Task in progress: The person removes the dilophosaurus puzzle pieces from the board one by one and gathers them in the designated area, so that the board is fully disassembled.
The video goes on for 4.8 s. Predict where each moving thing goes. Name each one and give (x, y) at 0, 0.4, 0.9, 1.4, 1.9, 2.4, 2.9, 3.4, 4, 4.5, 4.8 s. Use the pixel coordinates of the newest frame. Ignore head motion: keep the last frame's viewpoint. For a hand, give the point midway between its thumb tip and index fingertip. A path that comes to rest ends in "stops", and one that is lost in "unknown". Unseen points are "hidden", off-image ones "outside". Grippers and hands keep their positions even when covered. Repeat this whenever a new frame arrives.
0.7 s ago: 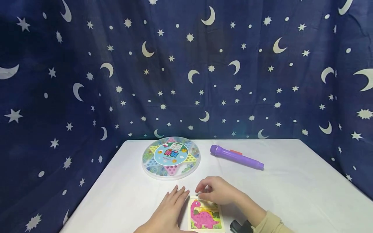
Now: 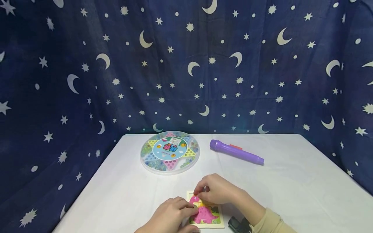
pink dinosaur head puzzle piece: (194, 199) (195, 199) (194, 198) (195, 198) (194, 198) (195, 198) (196, 196) (200, 189) (204, 183) (207, 180) (210, 178)
right hand: (198, 198) (200, 199) (201, 199) (199, 199) (198, 199) (197, 197) (198, 194) (202, 187) (206, 181) (210, 178) (211, 176)

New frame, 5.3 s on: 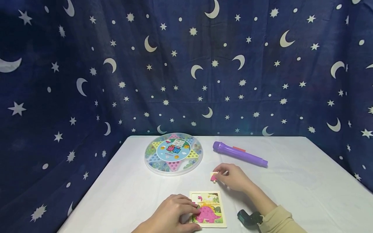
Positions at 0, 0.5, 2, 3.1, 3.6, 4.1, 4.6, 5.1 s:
right hand: (216, 176) (217, 175) (218, 175) (218, 175) (216, 176) (214, 178) (211, 180) (211, 182)

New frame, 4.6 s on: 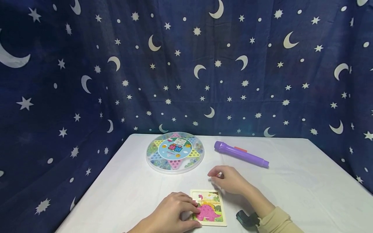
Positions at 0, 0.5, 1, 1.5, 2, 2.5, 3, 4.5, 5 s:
right hand: (212, 179) (211, 181) (209, 185) (208, 188) (206, 191) (205, 197) (204, 200) (203, 197) (204, 196)

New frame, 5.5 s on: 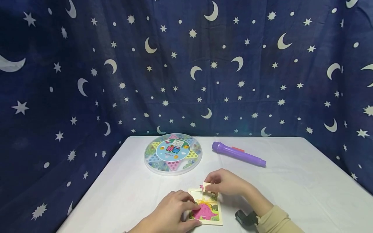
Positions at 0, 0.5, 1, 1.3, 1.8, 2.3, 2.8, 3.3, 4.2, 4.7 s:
pink dinosaur puzzle board: (205, 206) (204, 205) (202, 205) (201, 204) (198, 199) (196, 197) (196, 196) (197, 200) stops
cream puzzle piece with pink tab: (205, 187) (210, 184) (217, 175) (219, 174) (224, 173) (227, 174) (228, 174) (227, 175) hidden hidden
left hand: (201, 218) (201, 217) (201, 217) (200, 216) (198, 211) (195, 208) (190, 191) (188, 193) stops
right hand: (206, 190) (211, 185) (218, 175) (220, 174) (226, 173) (229, 174) (229, 176) (229, 175) (213, 178) (209, 182)

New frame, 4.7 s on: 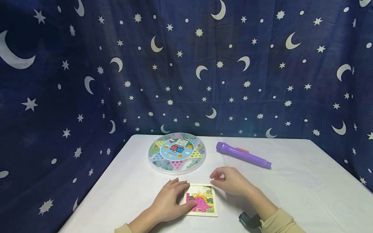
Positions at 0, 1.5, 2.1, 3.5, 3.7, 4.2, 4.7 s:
green foliage corner puzzle piece: (207, 190) (209, 190) (209, 189) (212, 186) (215, 182) (223, 178) (232, 175)
right hand: (213, 182) (206, 190) (206, 189) (212, 184) (217, 178) (224, 174) (232, 172)

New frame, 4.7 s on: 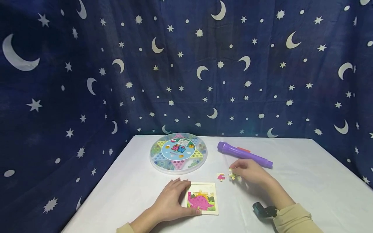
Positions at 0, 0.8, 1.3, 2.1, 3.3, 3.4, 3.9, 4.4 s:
green foliage corner puzzle piece: (233, 175) (240, 174) (245, 176) (248, 177) stops
right hand: (233, 171) (241, 170) (244, 171) (249, 174) (249, 174) (247, 174) (235, 173) (225, 176)

